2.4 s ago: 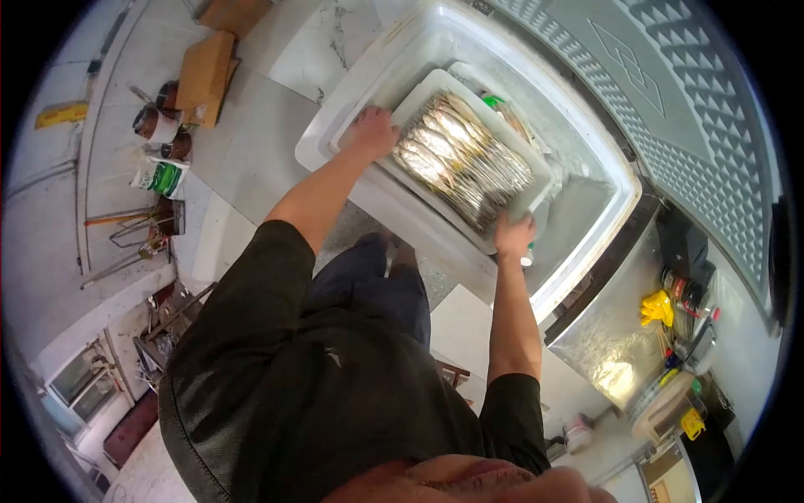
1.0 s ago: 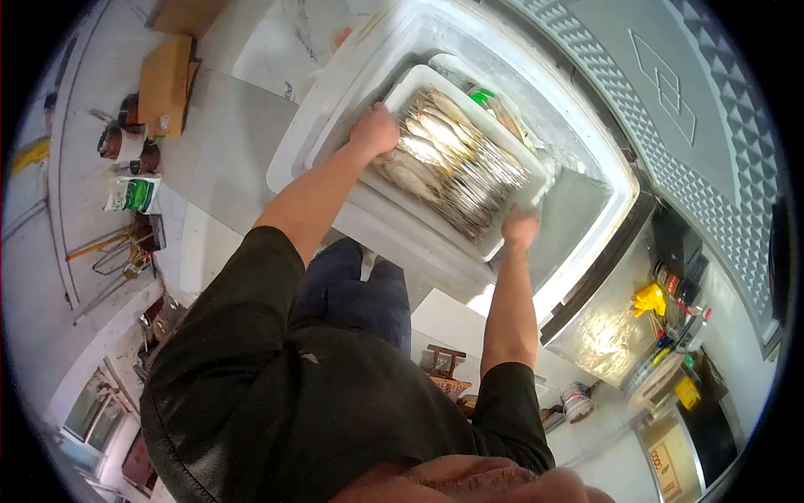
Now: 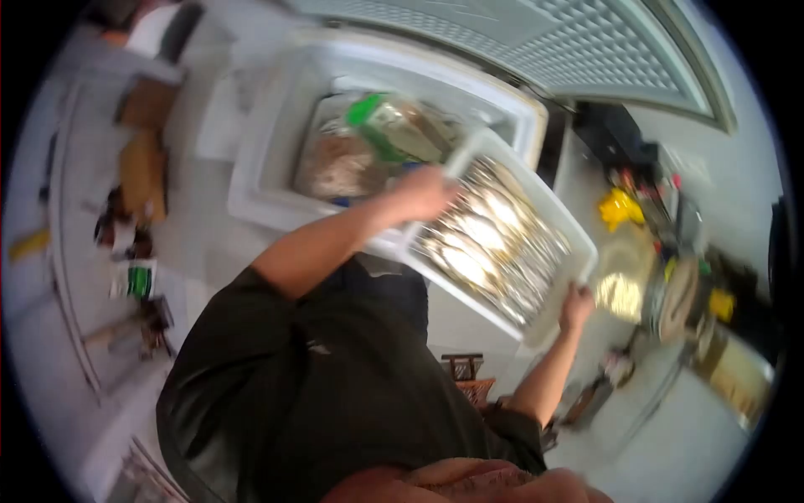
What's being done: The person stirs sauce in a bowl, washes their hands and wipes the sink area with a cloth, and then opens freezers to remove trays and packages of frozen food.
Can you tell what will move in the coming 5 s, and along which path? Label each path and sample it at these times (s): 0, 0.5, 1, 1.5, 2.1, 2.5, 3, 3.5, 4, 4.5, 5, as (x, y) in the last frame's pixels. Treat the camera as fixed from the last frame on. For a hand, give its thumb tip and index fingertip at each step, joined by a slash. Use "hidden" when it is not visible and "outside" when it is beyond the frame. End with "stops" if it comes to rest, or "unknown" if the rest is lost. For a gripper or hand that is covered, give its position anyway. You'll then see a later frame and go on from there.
white tray of fish skewers: (498, 239) (580, 299) (620, 293) (638, 292) (629, 284) (622, 277) (610, 267) stops
clear bag of pink meat skewers: (342, 163) (342, 163) (342, 163) (342, 163) (361, 175) (356, 170) (408, 167) (587, 246) (568, 235) stops
clear bottle with white cap: (472, 202) (472, 202) (472, 202) (472, 202) (472, 202) (472, 202) (472, 202) (472, 202) (472, 202) (468, 188) (528, 198)
left hand: (458, 191)/(442, 190) (590, 257)/(580, 249) (485, 231)/(480, 228) (355, 230)/(349, 228) (341, 212)/(330, 198) (341, 211)/(329, 198) (336, 212)/(324, 198) (342, 210)/(329, 195) stops
right hand: (571, 281)/(568, 289) (571, 348)/(566, 350) (601, 341)/(595, 345) (617, 289)/(624, 296) (397, 204)/(405, 176) (396, 201)/(405, 186) (448, 229)/(459, 210) (558, 283)/(565, 281) (515, 216)/(545, 207) (460, 214)/(471, 186) (536, 220)/(553, 186)

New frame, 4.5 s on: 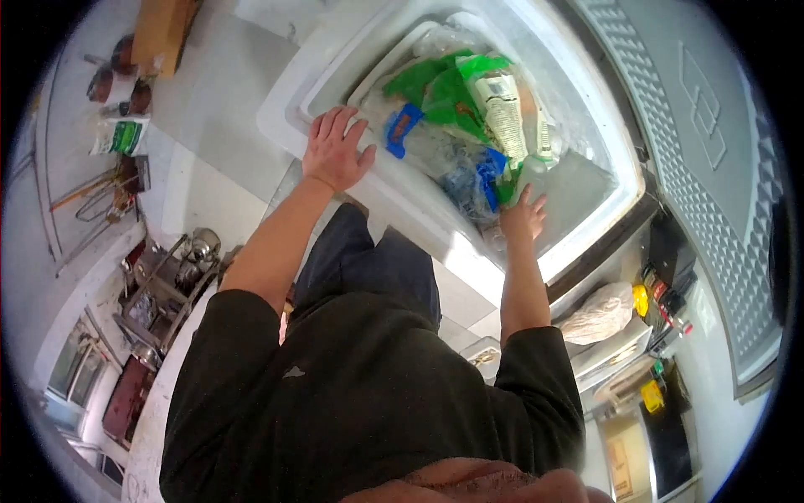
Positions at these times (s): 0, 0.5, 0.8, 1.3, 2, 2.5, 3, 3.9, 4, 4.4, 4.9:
clear bottle with white cap: (529, 186) (589, 246) (644, 277) (654, 282) stops
green and cream skewer package: (506, 113) (506, 113) (506, 113) (506, 113) (516, 102) (463, 106) (468, 100) (495, 106) (510, 118) (579, 274) (541, 325)
left hand: (370, 147)/(364, 121) (373, 148)/(369, 124) (372, 148)/(367, 124) (371, 148)/(365, 125) (369, 149)/(363, 129) (368, 149)/(364, 129) (369, 149)/(362, 133) (367, 149)/(359, 133) (368, 149)/(359, 133) (453, 136)/(452, 127) (453, 167)/(449, 161)
right hand: (505, 206)/(533, 184) (584, 275)/(620, 252) (656, 302)/(666, 276) (563, 193)/(591, 171) (541, 123)/(541, 123) (463, 158)/(493, 130) (486, 141)/(496, 129) (515, 157)/(517, 151) (522, 173)/(522, 167) (543, 317)/(544, 311) (500, 358)/(503, 352)

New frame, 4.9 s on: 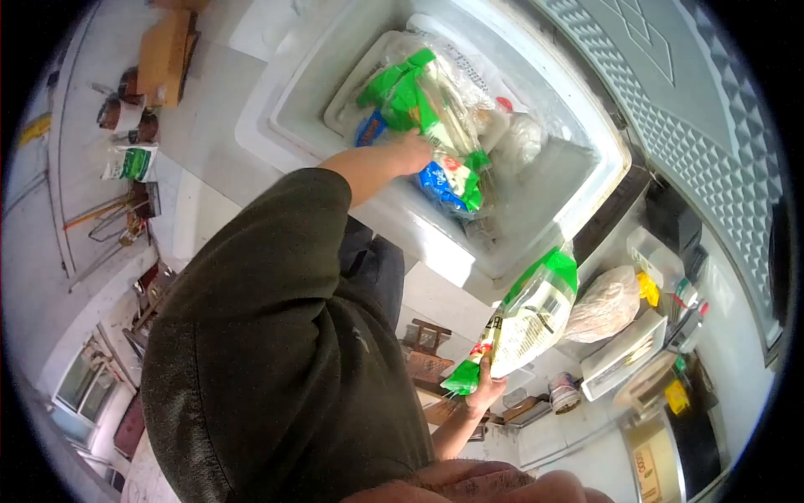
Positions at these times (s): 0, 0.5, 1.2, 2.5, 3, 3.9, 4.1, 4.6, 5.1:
green and cream skewer package: (531, 317) (522, 327) (530, 322) (526, 332) (533, 320) (624, 359) (626, 330) (595, 350) (595, 350)
nearly empty green skewer package: (430, 113) (426, 116) (401, 101) (398, 248) (441, 247) (517, 318) (552, 323) (580, 374) (556, 400)
left hand: (425, 164)/(423, 160) (432, 180)/(432, 179) (382, 91)/(392, 84) (390, 253)/(433, 229) (452, 238)/(446, 235) (577, 362)/(556, 364) (612, 369)/(604, 363) (617, 403)/(611, 404) (588, 393)/(588, 392)
right hand: (488, 356)/(492, 351) (475, 365)/(484, 358) (487, 362)/(495, 357) (508, 385)/(519, 377) (509, 373)/(518, 363) (594, 375)/(589, 367) (603, 349)/(602, 344) (592, 425)/(601, 412) (579, 421)/(583, 410)

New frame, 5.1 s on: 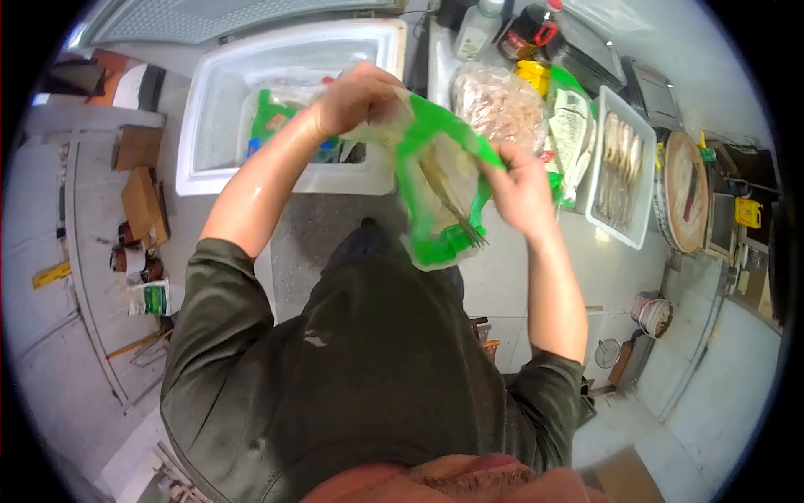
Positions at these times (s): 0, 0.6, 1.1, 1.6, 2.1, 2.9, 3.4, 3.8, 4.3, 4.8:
nearly empty green skewer package: (438, 179) (555, 221) (577, 126) stops
clear plastic bag with blue ends: (254, 137) (254, 137) (254, 137) (266, 140) (237, 124) (278, 96) (560, 46) stops
green fish tofu package: (279, 122) (279, 122) (279, 122) (279, 122) (279, 122) (279, 122) (279, 122) (279, 122) (283, 134) (245, 125)
left hand: (387, 106)/(402, 110) (603, 204)/(592, 192) (408, 186)/(410, 175) (250, 151)/(248, 151) (225, 117)/(231, 118) (222, 132)/(224, 124) (238, 154)/(234, 149) (224, 170)/(217, 164) (224, 170)/(217, 164) (277, 137)/(270, 142)
right hand: (477, 161)/(478, 153) (525, 198)/(522, 184) (576, 163)/(578, 153) (577, 173)/(600, 175) (404, 121)/(436, 102) (299, 103)/(300, 93) (615, 51)/(627, 56) (434, 2)/outside (321, 126)/(330, 124) (262, 111)/(274, 114)

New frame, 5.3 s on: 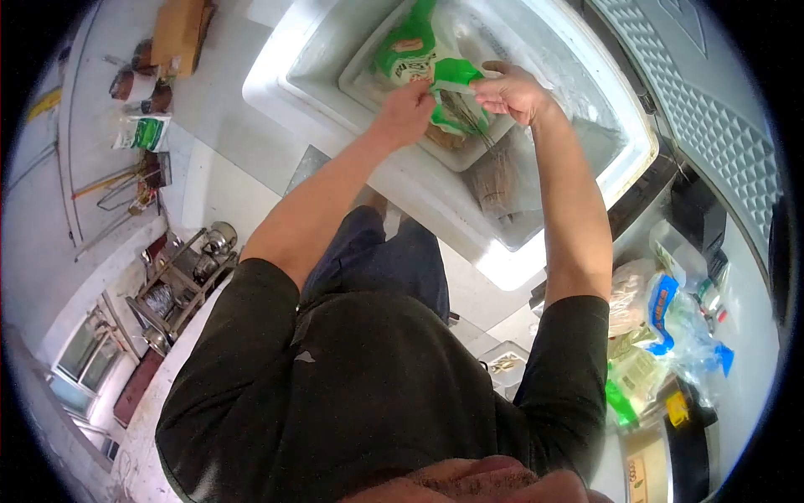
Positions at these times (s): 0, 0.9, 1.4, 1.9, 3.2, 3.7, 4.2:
green fish tofu package: (430, 73) (449, 97) (561, 398) (612, 448) (646, 427) hidden hidden
left hand: (431, 98)/(429, 101) (481, 143)/(456, 146) outside/(466, 502) (562, 402)/(563, 399) (373, 138)/(359, 138) (361, 111)/(350, 105) (360, 112)/(350, 107)
right hand: (472, 81)/(479, 74) (482, 177)/(484, 183) (496, 393)/(509, 383) (587, 439)/(585, 437) (661, 443)/(664, 443) (495, 129)/(512, 113) (466, 89)/(476, 87)

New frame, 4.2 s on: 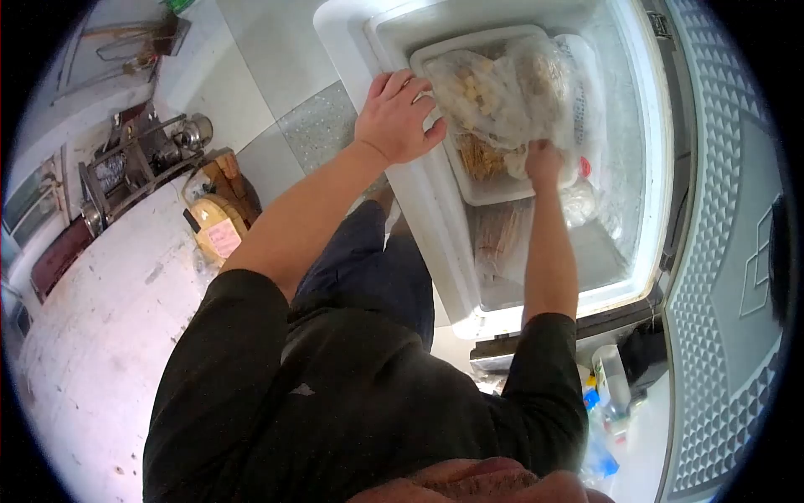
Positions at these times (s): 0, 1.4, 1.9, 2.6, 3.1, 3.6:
white tray of bagged skewers: (495, 113) (499, 117) (511, 118) (530, 142) (578, 218) (436, 242)
left hand: (439, 121)/(431, 108) (439, 119)/(429, 107) (440, 118)/(426, 108) (441, 124)/(428, 98) (412, 128)/(392, 93) (321, 324)/(336, 297)
right hand: (530, 143)/(538, 145) (537, 169)/(534, 174) (535, 185)/(538, 180) (572, 229)/(576, 218) (585, 369)/(591, 349) (512, 412)/(527, 389)

